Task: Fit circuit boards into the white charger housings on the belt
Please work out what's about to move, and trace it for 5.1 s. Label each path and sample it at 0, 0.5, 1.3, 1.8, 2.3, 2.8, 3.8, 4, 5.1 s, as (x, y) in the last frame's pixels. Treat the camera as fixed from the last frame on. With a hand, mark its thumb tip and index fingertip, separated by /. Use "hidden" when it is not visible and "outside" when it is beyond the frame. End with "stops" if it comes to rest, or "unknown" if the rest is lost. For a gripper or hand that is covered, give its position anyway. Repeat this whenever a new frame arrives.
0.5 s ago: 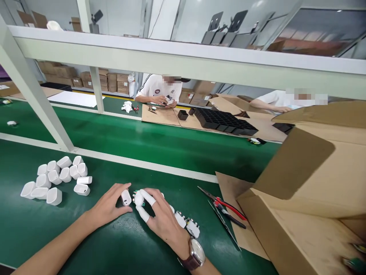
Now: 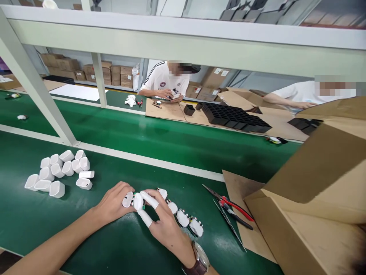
white charger housing: (128, 199) (135, 204) (133, 203) (132, 199) (131, 197) (125, 200) (214, 162) stops
white charger housing: (84, 183) (84, 183) (84, 183) (84, 183) (84, 183) (84, 183) (83, 183) (84, 181) (135, 203)
white-topped circuit board: (138, 201) (136, 203) (131, 202) (130, 202) (134, 200) hidden hidden hidden hidden
white-topped circuit board: (162, 194) (162, 194) (162, 194) (162, 194) (161, 194) (163, 194) (151, 197) (149, 199) (145, 205)
left hand: (136, 204)/(135, 193) (136, 199)/(135, 188) (135, 209)/(134, 187) (134, 209)/(136, 184) (127, 207)/(132, 205) (130, 208)/(131, 212) (94, 183)/(95, 170) (91, 187)/(89, 179) (139, 211)/(142, 188)
right hand: (143, 209)/(140, 192) (144, 211)/(139, 194) (134, 212)/(128, 201) (136, 212)/(126, 206) (162, 195)/(159, 188) (143, 209)/(137, 200) (158, 201)/(153, 191) (155, 203)/(149, 194) (151, 212)/(147, 200)

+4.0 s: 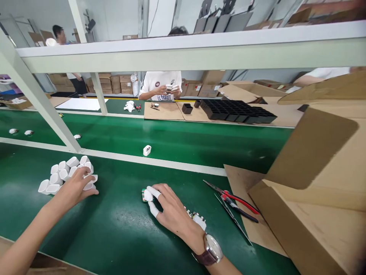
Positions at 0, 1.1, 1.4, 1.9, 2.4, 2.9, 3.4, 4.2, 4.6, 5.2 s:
white charger housing: (89, 184) (133, 198) (134, 197) (134, 197) (135, 199) (131, 198) (129, 199) (152, 183) (174, 149) (174, 149)
white-topped circuit board: (147, 196) (143, 201) (141, 202) (139, 200) (138, 203) (137, 203) (138, 202) hidden hidden hidden
left hand: (95, 189)/(93, 181) (140, 208)/(141, 186) (141, 208)/(142, 186) (139, 209)/(140, 186) (139, 214)/(137, 186) (139, 212)/(138, 185) (141, 214)/(140, 188) (138, 176)/(133, 179) (152, 152)/(150, 143) (139, 175)/(141, 174)
right hand: (153, 199)/(146, 191) (150, 207)/(144, 196) (148, 209)/(143, 198) (145, 211)/(139, 202) (149, 212)/(138, 208) (144, 209)/(136, 199) (139, 208)/(134, 202) (170, 215)/(174, 202) (172, 208)/(171, 200) (169, 204)/(170, 190)

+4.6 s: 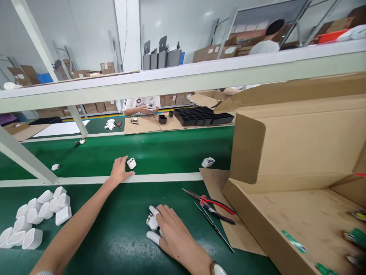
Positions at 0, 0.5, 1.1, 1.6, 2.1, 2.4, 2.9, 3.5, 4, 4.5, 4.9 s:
white charger housing: (63, 215) (63, 215) (67, 214) (104, 218) (105, 219) (109, 218) (102, 228) (108, 230) (109, 231) stops
white-topped circuit board: (61, 174) (61, 174) (99, 202) (84, 228) (82, 216) (78, 214) (54, 220) (59, 222) (64, 222) (70, 229) (61, 233)
left hand: (132, 169)/(129, 160) (117, 199)/(119, 197) (66, 221)/(70, 216) (104, 225)/(112, 209) (105, 228)/(109, 214) (111, 232)/(110, 204) (113, 239)/(110, 222) (117, 229)/(110, 222) (117, 231)/(112, 224) (116, 239)/(112, 230) (119, 242)/(113, 229)
right hand: (154, 229)/(153, 220) (150, 225)/(149, 209) (121, 198)/(121, 196) (125, 224)/(126, 220) (134, 223)/(124, 219) (130, 222)/(120, 212) (119, 229)/(110, 216) (117, 235)/(108, 230) (115, 237)/(109, 235) (109, 242)/(106, 232) (113, 238)/(107, 235)

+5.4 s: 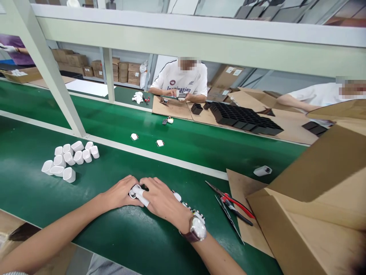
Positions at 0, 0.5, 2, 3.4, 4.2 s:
white charger housing: (135, 192) (138, 193) (253, 164) stops
white charger housing: (95, 152) (95, 152) (96, 151) (135, 196) (138, 195)
white-topped circuit board: (160, 143) (160, 143) (156, 193) (145, 186) (140, 184)
left hand: (142, 204)/(138, 190) (135, 197)/(137, 201) (100, 152)/(98, 149) (136, 199)/(145, 192) (143, 193)/(135, 192)
right hand: (142, 193)/(139, 194) (170, 161)/(169, 153) (152, 205)/(153, 200) (150, 200)/(147, 189) (149, 203)/(144, 192)

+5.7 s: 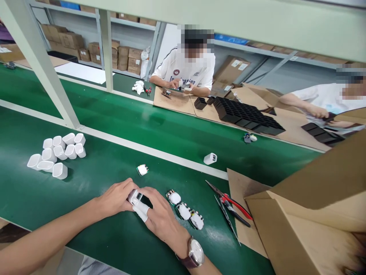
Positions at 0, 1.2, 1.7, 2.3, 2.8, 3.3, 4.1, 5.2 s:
white charger housing: (134, 197) (127, 181) (128, 130) (225, 160) stops
white charger housing: (80, 150) (80, 150) (80, 150) (80, 150) (80, 150) (96, 157) (138, 183) (142, 192)
white-topped circuit board: (142, 170) (142, 170) (143, 168) (151, 175) (143, 186) (144, 186) (152, 190) (146, 193)
left hand: (136, 204)/(136, 193) (136, 184)/(129, 188) (137, 130)/(134, 130) (78, 158)/(73, 151) (107, 152)/(107, 148) (98, 162)/(104, 154) (140, 192)/(141, 169) (147, 197)/(144, 184)
right hand: (142, 208)/(133, 203) (164, 190)/(159, 180) (141, 174)/(145, 171) (156, 182)/(149, 181) (153, 194)/(145, 188) (156, 195)/(145, 185) (157, 196)/(157, 183) (151, 200)/(148, 190)

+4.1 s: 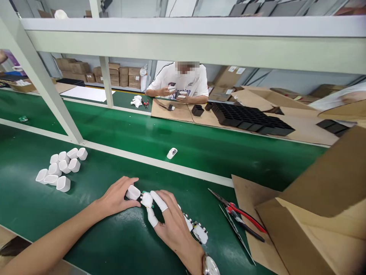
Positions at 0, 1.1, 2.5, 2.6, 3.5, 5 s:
white charger housing: (133, 193) (136, 201) (135, 203) (134, 203) (145, 144) (165, 152)
white charger housing: (63, 184) (63, 184) (63, 184) (63, 184) (63, 184) (141, 196)
white-topped circuit board: (146, 199) (141, 202) (136, 202) (134, 203) hidden hidden
white-topped circuit board: (174, 208) (174, 208) (174, 208) (174, 208) (171, 203) (149, 199)
left hand: (138, 203)/(139, 179) (145, 208)/(142, 194) (143, 211)/(139, 202) (143, 218)/(141, 195) (144, 146)/(144, 146) (141, 202)/(146, 183)
right hand: (153, 207)/(150, 192) (147, 210)/(143, 200) (140, 212)/(133, 204) (142, 210)/(139, 194) (178, 211)/(178, 212) (156, 206)/(150, 193)

